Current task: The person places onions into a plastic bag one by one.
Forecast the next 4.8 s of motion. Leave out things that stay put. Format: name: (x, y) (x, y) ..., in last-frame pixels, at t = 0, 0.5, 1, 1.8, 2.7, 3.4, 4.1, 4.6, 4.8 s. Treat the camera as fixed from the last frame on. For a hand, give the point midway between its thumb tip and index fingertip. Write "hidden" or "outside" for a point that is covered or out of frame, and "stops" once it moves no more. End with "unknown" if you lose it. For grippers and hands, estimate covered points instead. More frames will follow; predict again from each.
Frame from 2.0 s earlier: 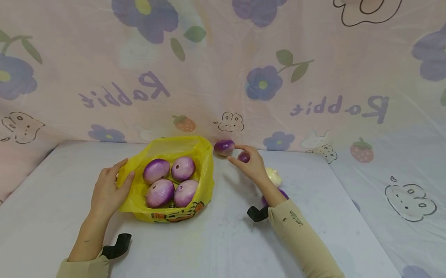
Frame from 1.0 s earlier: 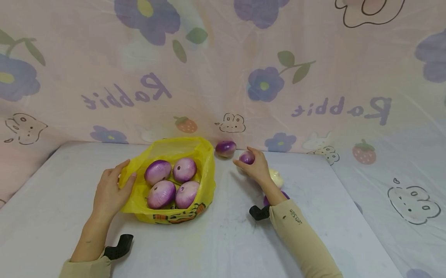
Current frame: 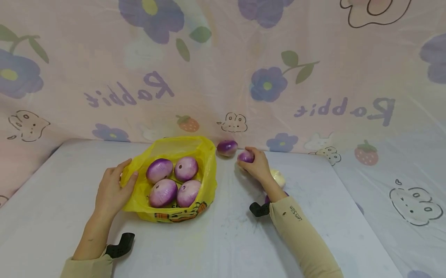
purple and white onion: (247, 158) (247, 152) (243, 145) (219, 133) (184, 150) (177, 167) (174, 177) (175, 179) (175, 181)
right hand: (245, 155) (245, 149) (240, 140) (214, 130) (178, 146) (171, 164) (168, 175) (175, 173) (179, 164)

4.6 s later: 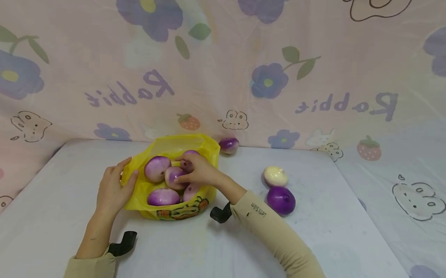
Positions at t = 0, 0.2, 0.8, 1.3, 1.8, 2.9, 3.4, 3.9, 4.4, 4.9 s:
right hand: (176, 171) (181, 162) (203, 143) (219, 139) (230, 137) (230, 143) (233, 143) stops

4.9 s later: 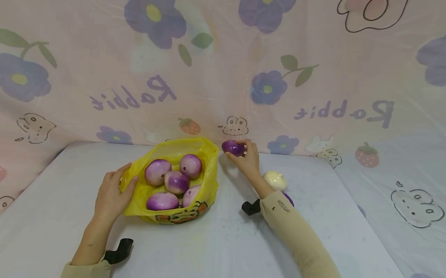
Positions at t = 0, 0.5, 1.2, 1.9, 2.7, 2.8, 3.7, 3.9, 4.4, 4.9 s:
oval purple onion: (233, 148) (233, 145) (211, 138) (180, 149) (169, 156) stops
right hand: (234, 149) (234, 146) (214, 138) (181, 148) (177, 153) (178, 154) (201, 144) (208, 144) (227, 146) (244, 150)

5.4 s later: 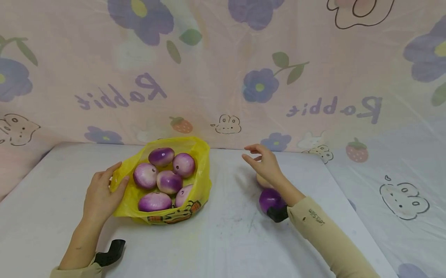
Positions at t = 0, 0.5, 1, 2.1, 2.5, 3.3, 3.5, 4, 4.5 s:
white onion: (263, 181) (263, 181) (265, 177) (265, 174) (259, 166) (240, 154) (234, 150) (212, 146) (187, 148)
right hand: (246, 153) (253, 162) (260, 169) (265, 174) (260, 165) (239, 153) (233, 149) (211, 144) (186, 147)

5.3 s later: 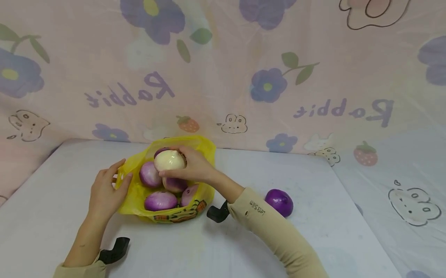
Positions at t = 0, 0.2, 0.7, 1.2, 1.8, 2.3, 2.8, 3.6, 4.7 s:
white onion: (170, 162) (164, 167) (153, 177) (151, 184) stops
right hand: (166, 162) (160, 166) (149, 177) (149, 180) (168, 171) (189, 162) (209, 159) (226, 165) (249, 180)

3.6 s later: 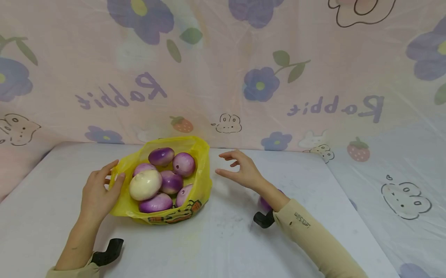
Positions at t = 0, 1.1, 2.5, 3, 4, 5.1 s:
round dark purple onion: (268, 204) (268, 204) (274, 201) (274, 199) (266, 200) (244, 186)
right hand: (220, 164) (243, 179) (267, 193) (267, 196) (257, 198) (235, 183)

